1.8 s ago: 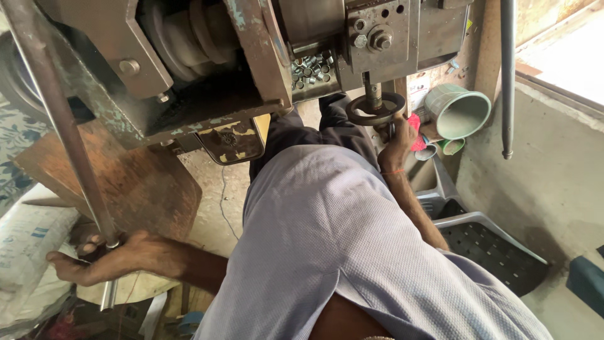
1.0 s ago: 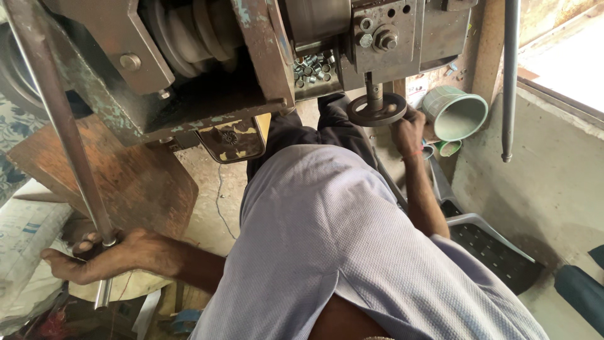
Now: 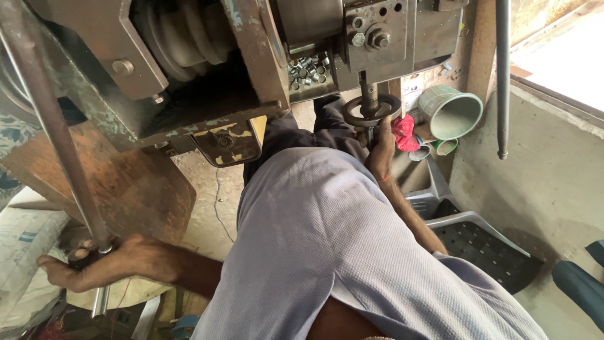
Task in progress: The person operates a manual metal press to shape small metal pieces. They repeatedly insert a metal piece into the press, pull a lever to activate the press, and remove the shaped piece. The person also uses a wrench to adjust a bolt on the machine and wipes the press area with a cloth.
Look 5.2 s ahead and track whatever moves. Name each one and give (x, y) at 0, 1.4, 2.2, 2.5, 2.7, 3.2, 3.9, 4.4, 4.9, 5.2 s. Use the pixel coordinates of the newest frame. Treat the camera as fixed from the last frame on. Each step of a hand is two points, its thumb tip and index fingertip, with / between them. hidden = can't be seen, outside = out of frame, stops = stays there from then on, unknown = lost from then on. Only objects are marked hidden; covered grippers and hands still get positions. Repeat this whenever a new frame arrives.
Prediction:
left hand: (48, 274)/(44, 257) (49, 275)/(41, 258) (49, 271)/(45, 255) (45, 268)/(43, 254) (40, 268)/(42, 256) (59, 265)/(74, 259) (41, 274)/(40, 258) (44, 275)/(52, 257) stops
right hand: (391, 117)/(363, 125) (422, 106)/(393, 121) (422, 104)/(398, 126) (352, 114)/(354, 112) (383, 125)/(377, 128) (376, 116)/(378, 105) (349, 123)/(350, 116) (411, 113)/(383, 118) (423, 108)/(395, 126) (423, 105)/(395, 125)

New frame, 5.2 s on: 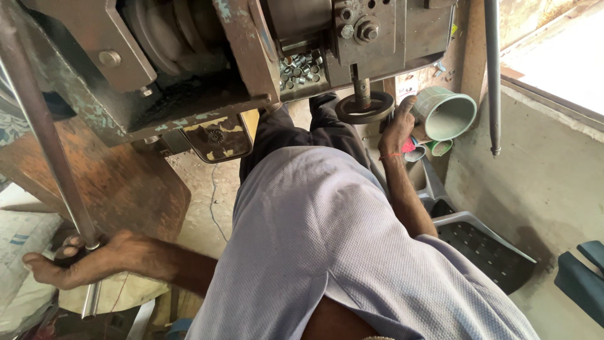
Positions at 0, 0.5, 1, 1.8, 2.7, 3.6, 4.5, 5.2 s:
long steel lever: (42, 127) (39, 125) (52, 126) (42, 127) (43, 128) (44, 130) (55, 138) (55, 138)
left hand: (33, 268)/(38, 253) (31, 265)/(28, 251) (49, 263)/(58, 255) (30, 267)/(27, 250) (38, 269)/(28, 254) (27, 265)/(32, 251) (37, 267)/(34, 247) (44, 273)/(31, 253)
right hand: (417, 100)/(389, 120) (354, 110)/(353, 108) (358, 117)/(358, 107) (357, 118)/(352, 131) (410, 99)/(384, 122) (360, 129)/(358, 134) (348, 117)/(350, 115) (409, 97)/(380, 110)

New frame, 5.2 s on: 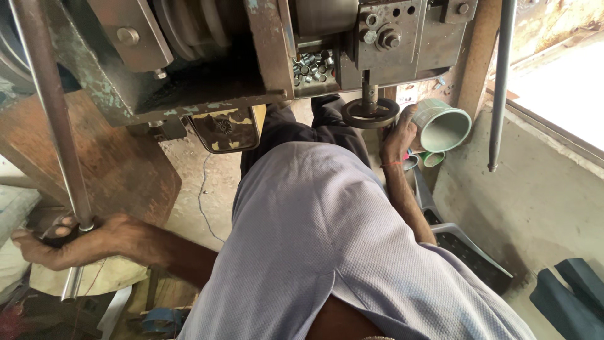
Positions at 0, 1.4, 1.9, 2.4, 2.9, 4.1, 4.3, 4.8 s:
long steel lever: (55, 113) (53, 104) (49, 101) (46, 101) (44, 99) (44, 94) stops
left hand: (32, 254)/(19, 232) (28, 247)/(24, 230) (18, 249)/(14, 229) (22, 248)/(11, 229) (21, 246)/(26, 229) (12, 242)/(24, 233) stops
right hand: (418, 107)/(387, 117) (350, 116)/(350, 110) (346, 123)/(344, 128) (416, 109)/(384, 120) (420, 105)/(392, 127) (349, 126)/(352, 113) (376, 115)/(374, 108) (410, 109)/(380, 116)

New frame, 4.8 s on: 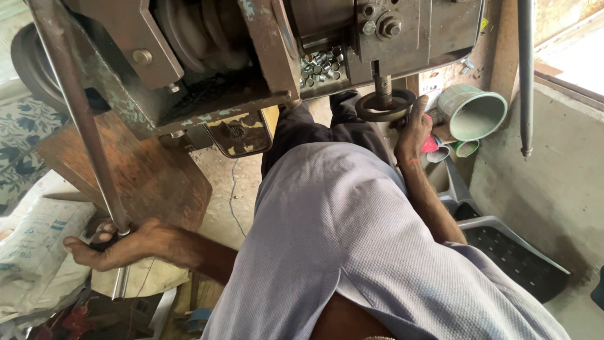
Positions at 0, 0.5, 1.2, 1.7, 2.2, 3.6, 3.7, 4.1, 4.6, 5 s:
long steel lever: (83, 117) (83, 117) (78, 114) (92, 122) (154, 134) (178, 162) (178, 164) (184, 166) stops
dark metal handwheel: (385, 105) (386, 104) (383, 104) (372, 107) (376, 131) stops
short shiny metal ring: hidden hidden hidden hidden hidden (409, 125) (401, 131) (406, 144) (413, 152) (406, 148)
left hand: (69, 252)/(67, 235) (72, 250)/(69, 237) (65, 246)/(71, 237) (89, 241)/(89, 225) (198, 205)/(185, 190) (212, 206)/(196, 192) (213, 205)/(195, 191) (218, 203)/(197, 192) stops
right hand: (426, 99)/(396, 109) (435, 93)/(411, 121) (396, 120)/(390, 120) (370, 131)/(368, 133) (421, 94)/(429, 92) (410, 142)/(439, 111) (404, 149)/(430, 115) (421, 157)/(406, 123) (434, 148)/(417, 159) (429, 140)/(409, 154)

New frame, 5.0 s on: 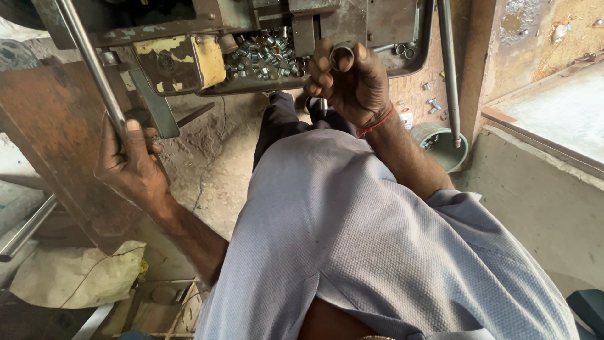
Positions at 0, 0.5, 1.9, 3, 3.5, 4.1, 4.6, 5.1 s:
long steel lever: (94, 68) (96, 81) (108, 95) (106, 96) (109, 86) (91, 66) (76, 94) (73, 66)
short shiny metal ring: (342, 59) (345, 60) (369, 31) hidden hidden hidden hidden hidden
left hand: (133, 121)/(111, 107) (129, 124)/(119, 114) (137, 136)/(139, 131) (135, 136)/(128, 131) (139, 134)/(129, 128) (132, 134)/(134, 131) (111, 134)/(125, 132) (123, 143)/(135, 145)
right hand: (365, 48)/(345, 67) (362, 69)/(345, 65) (381, 41)/(360, 28) outside unknown

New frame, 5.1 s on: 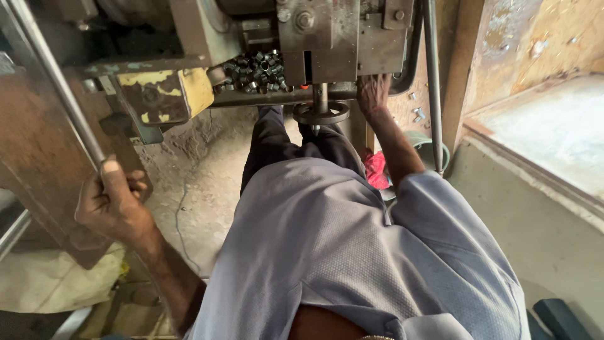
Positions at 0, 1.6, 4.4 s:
long steel lever: (59, 85) (95, 112) (77, 84)
left hand: (109, 163)/(122, 164) (123, 162)/(114, 159) (114, 162)/(107, 156)
right hand: (360, 75)/(361, 62) outside unknown

